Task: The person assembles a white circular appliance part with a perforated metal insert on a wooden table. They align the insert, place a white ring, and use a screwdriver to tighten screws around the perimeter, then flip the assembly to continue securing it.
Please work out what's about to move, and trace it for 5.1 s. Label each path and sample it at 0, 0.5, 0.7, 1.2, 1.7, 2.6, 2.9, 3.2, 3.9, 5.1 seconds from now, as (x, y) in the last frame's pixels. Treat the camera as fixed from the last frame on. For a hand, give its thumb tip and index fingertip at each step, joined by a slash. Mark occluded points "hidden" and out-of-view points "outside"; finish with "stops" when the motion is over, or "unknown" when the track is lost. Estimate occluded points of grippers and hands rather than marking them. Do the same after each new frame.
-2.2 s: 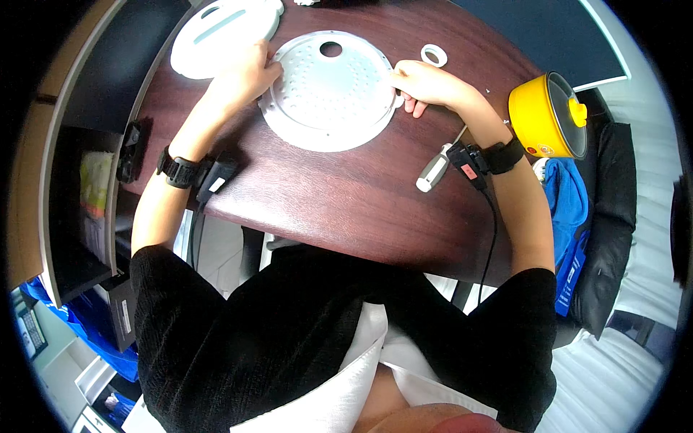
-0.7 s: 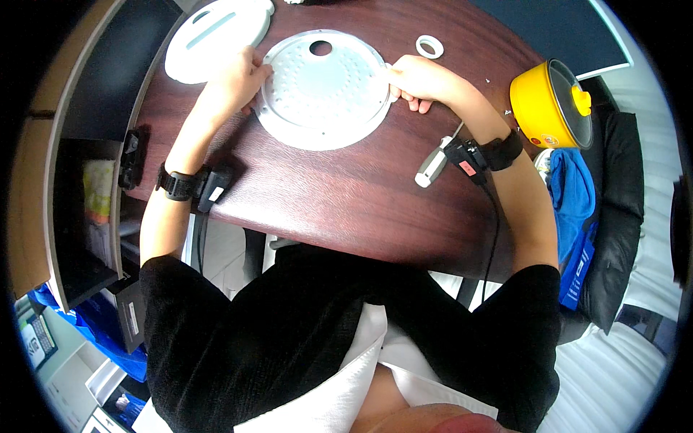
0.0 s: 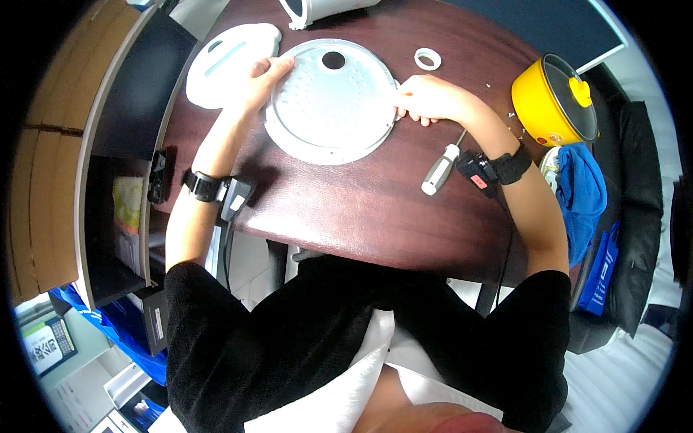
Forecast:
round white lid part with perforated metal insert: (331, 102) (351, 92) (353, 82) (372, 67) (368, 71) (364, 76) (365, 76) (365, 77) (372, 97) (358, 117)
left hand: (291, 61)/(289, 69) (310, 57)/(301, 46) (309, 49)/(299, 38) (329, 34)/(312, 18) (327, 38)/(307, 20) (320, 39)/(302, 35) (326, 41)/(303, 36) (327, 43)/(306, 38) (340, 59)/(324, 56) (334, 79)/(309, 71)
right hand: (387, 97)/(402, 113) (402, 59)/(393, 57) (404, 55)/(402, 52) (422, 39)/(426, 40) (417, 40)/(422, 44) (415, 42)/(416, 51) (414, 43)/(419, 55) (413, 42)/(420, 56) (416, 53)/(415, 65) (411, 121)/(436, 113)

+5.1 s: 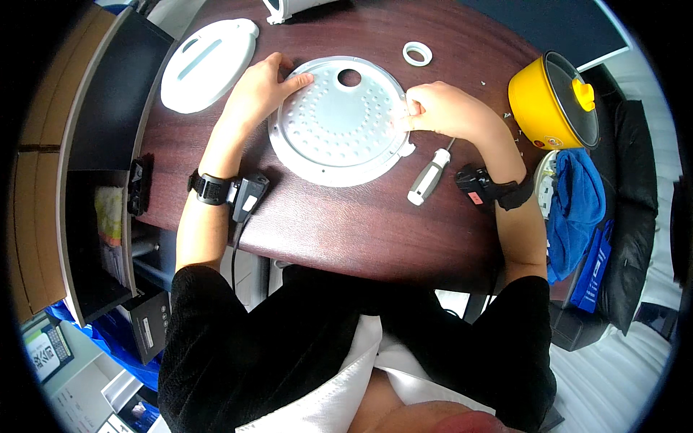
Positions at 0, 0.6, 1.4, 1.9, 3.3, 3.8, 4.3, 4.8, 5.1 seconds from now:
left hand: (313, 79)/(288, 69) (335, 170)/(361, 96) (337, 178)/(363, 101) (336, 177)/(363, 101) (296, 62)/(294, 70) (302, 57)/(297, 64) (305, 59)/(295, 65) (301, 62)/(292, 62) (299, 62)/(302, 63)
right hand: (397, 124)/(425, 115) (395, 127)/(423, 121) (410, 126)/(425, 121) (403, 124)/(422, 122) (397, 104)/(415, 112) (392, 99)/(416, 103) stops

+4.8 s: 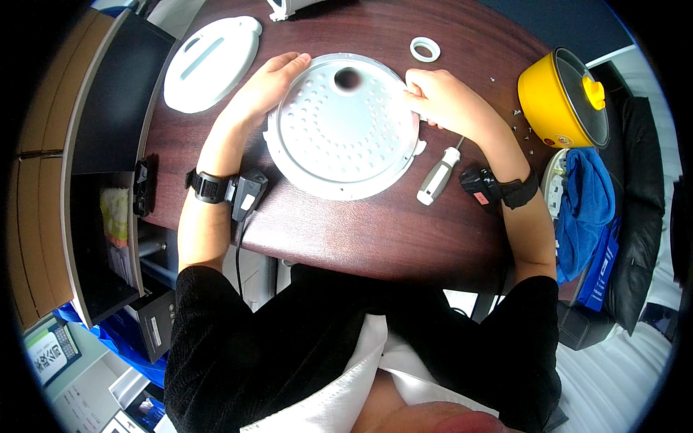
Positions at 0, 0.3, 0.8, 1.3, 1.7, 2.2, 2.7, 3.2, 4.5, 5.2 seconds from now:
left hand: (308, 57)/(299, 57) (306, 57)/(309, 58) (316, 60)/(309, 60) (318, 61)/(320, 72) (321, 65)/(320, 74) (327, 71)/(321, 71) (325, 72)/(319, 70) (324, 71)/(318, 70) (324, 68)/(318, 68) (318, 59)/(317, 66)
right hand: (401, 92)/(425, 98) (402, 90)/(425, 97) (402, 89)/(424, 96) (403, 89)/(423, 95) (404, 93)/(424, 96) (408, 105)/(423, 103) (417, 119)/(426, 114) (418, 132)/(428, 113) (412, 142)/(426, 110) (415, 145)/(425, 108)

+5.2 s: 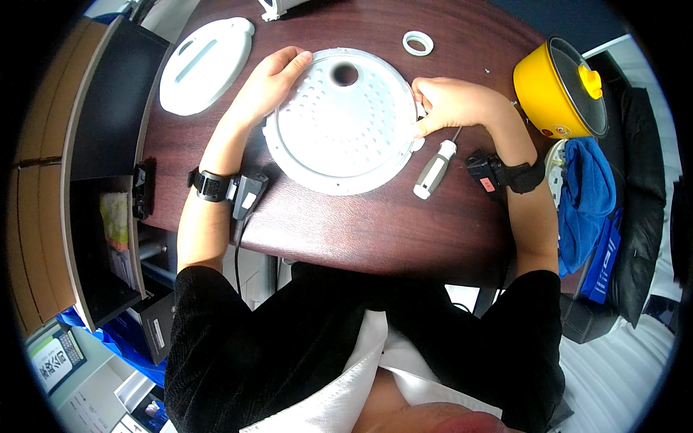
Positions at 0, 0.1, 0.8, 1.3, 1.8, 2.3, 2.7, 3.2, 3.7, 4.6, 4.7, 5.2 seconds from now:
round white lid part with perforated metal insert: (341, 120) (342, 120) (340, 86) (341, 71) (341, 70) (346, 69) (346, 69) (344, 69) (347, 72) (353, 54) (353, 67) (356, 116)
left hand: (311, 56)/(311, 64) (312, 55)/(313, 65) (279, 38)/(290, 30) (268, 37)/(279, 18) (275, 33)/(283, 20) (271, 60)/(280, 37) (277, 83)/(282, 44) (276, 99)/(279, 46) (284, 106)/(279, 47) (281, 48)/(280, 26) (284, 49)/(288, 26) (312, 70)/(325, 50)
right hand: (412, 139)/(420, 102) (413, 139)/(421, 103) (423, 115)/(414, 65) (425, 101)/(421, 58) (420, 92)/(416, 56) (422, 93)/(421, 56) (420, 91)/(419, 54) (419, 89)/(416, 51) (420, 82)/(413, 49) (422, 79)/(422, 63) (428, 90)/(424, 83) (418, 58)/(405, 67)

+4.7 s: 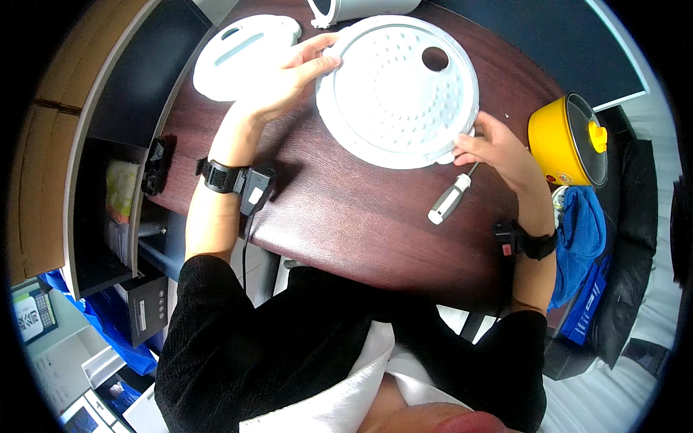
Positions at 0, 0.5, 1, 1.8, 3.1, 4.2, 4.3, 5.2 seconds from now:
round white lid part with perforated metal insert: (397, 92) (391, 138) (399, 135) (398, 138) (369, 150) (370, 150) (369, 150) (375, 153)
left hand: (341, 62)/(343, 39) (363, 88)/(374, 71) (368, 82)/(374, 87) (367, 84)/(374, 87) (344, 96)/(334, 83) (362, 193)/(393, 128) (362, 192)/(393, 127) (365, 204)/(403, 135)
right hand: (460, 126)/(455, 118) (455, 96)/(441, 101) (474, 88)/(453, 98) (470, 89)/(450, 105) (434, 137)/(443, 142) (428, 134)/(442, 142) (428, 133)/(441, 141) (453, 172)/(465, 167)

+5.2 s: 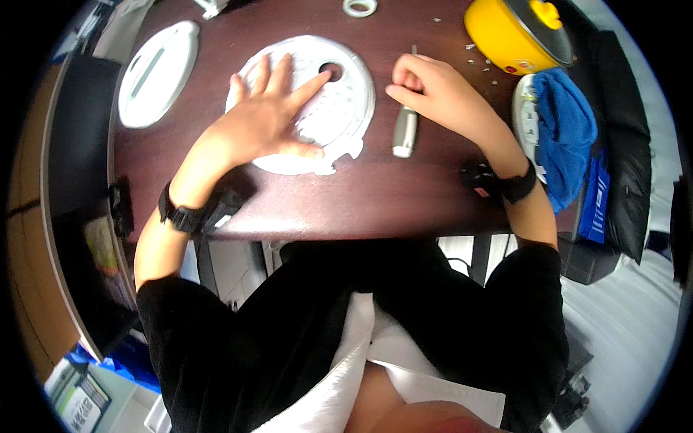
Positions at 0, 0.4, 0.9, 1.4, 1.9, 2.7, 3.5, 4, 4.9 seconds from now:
round white lid part with perforated metal insert: (303, 105) (303, 106) (304, 105) (304, 104) (303, 103) hidden hidden (316, 93) hidden
small metal screw: hidden hidden (470, 46) (470, 46) (470, 46) (470, 46) (472, 49) (377, 38) (371, 45)
right hand: (393, 93)/(405, 83) (404, 118)/(411, 94) (503, 89)/(502, 79) (491, 63)/(495, 64) (486, 77)/(492, 74) (478, 75)/(489, 79) (474, 57)/(480, 60) (380, 38)/(391, 41) (374, 48)/(387, 50)

